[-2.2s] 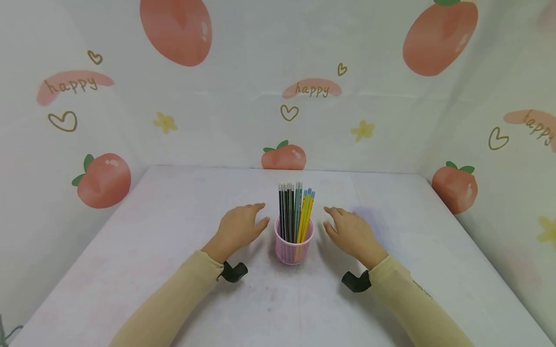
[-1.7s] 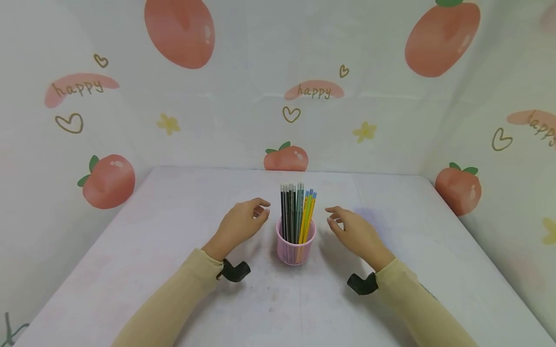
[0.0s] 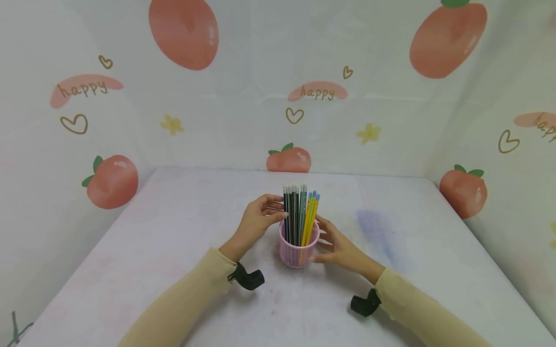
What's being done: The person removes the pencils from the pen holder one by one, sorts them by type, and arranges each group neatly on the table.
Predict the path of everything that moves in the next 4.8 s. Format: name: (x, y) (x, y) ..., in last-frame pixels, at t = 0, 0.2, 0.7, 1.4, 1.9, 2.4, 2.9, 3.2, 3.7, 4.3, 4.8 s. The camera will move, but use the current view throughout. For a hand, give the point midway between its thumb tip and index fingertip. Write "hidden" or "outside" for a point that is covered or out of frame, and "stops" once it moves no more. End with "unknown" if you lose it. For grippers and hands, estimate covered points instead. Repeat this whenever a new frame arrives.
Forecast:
black and silver striped pencil: (287, 224) (287, 224) (287, 224) (287, 224) (286, 224) (286, 223) (280, 207) (265, 180) (257, 194) (261, 225) (262, 233)
left hand: (283, 208) (283, 209) (283, 210) (283, 212) (283, 211) (283, 211) (276, 196) (258, 164) (252, 170) (260, 203) (261, 216)
right hand: (308, 236) (307, 237) (303, 243) stops

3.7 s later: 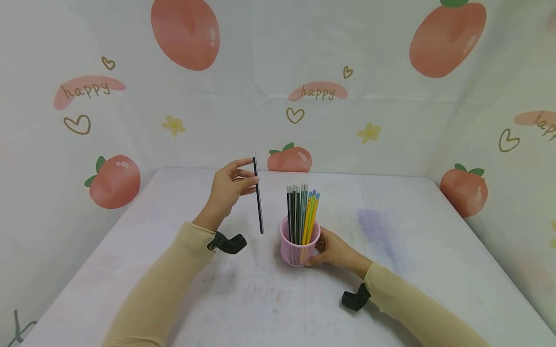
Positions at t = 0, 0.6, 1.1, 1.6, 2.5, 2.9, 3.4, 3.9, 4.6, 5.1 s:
black and silver striped pencil: (258, 193) (262, 224) (263, 232) stops
left hand: (253, 169) (261, 203) (262, 215) (263, 217) (262, 218) (260, 216) (262, 199) (270, 191) (285, 202) (287, 206)

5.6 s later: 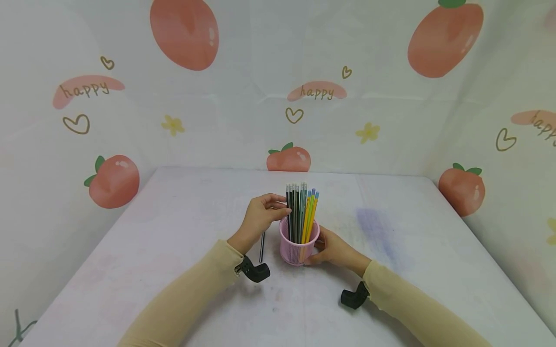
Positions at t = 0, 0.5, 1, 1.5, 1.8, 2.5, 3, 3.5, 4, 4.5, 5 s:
black and silver striped pencil: (289, 223) (289, 223) (287, 215) (269, 186) (260, 185) (256, 207) (256, 226) (257, 233) stops
left hand: (286, 207) (287, 207) (283, 198) (261, 168) (251, 164) (252, 186) (255, 207) (256, 215) stops

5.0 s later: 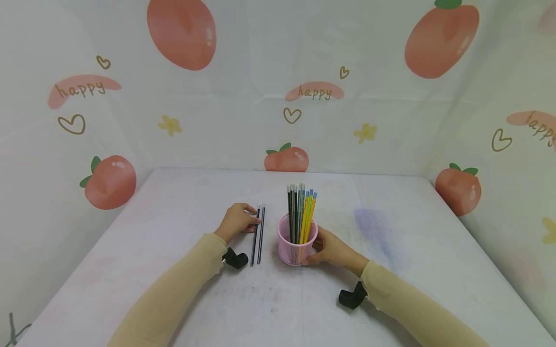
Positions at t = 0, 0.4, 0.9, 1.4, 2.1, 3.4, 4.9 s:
left hand: (255, 219) (255, 219) (256, 218) (254, 214) (268, 196) (287, 205) (286, 203)

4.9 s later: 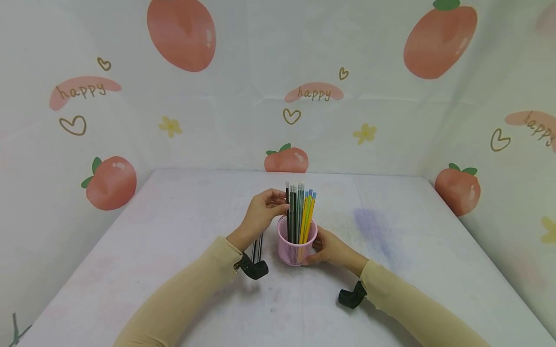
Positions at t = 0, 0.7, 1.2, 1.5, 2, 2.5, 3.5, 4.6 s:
black pencil with white eraser: (289, 221) (282, 206) (275, 194) (271, 189) (263, 189) (257, 194) (248, 226) (248, 235)
left hand: (286, 203) (278, 191) (267, 178) (261, 170) (254, 168) (250, 172) (247, 207) (248, 219)

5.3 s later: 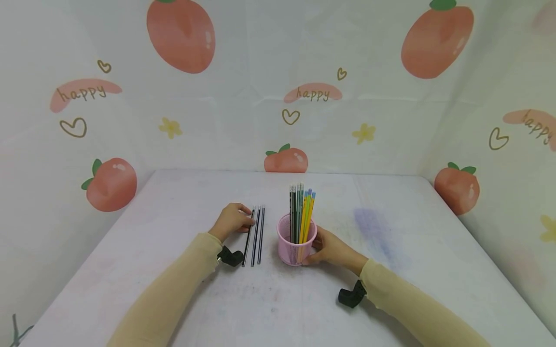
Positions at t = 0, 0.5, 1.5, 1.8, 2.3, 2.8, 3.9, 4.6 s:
left hand: (249, 219) (249, 220) (247, 217) (248, 211) (254, 198) (270, 198) (287, 204) (290, 208)

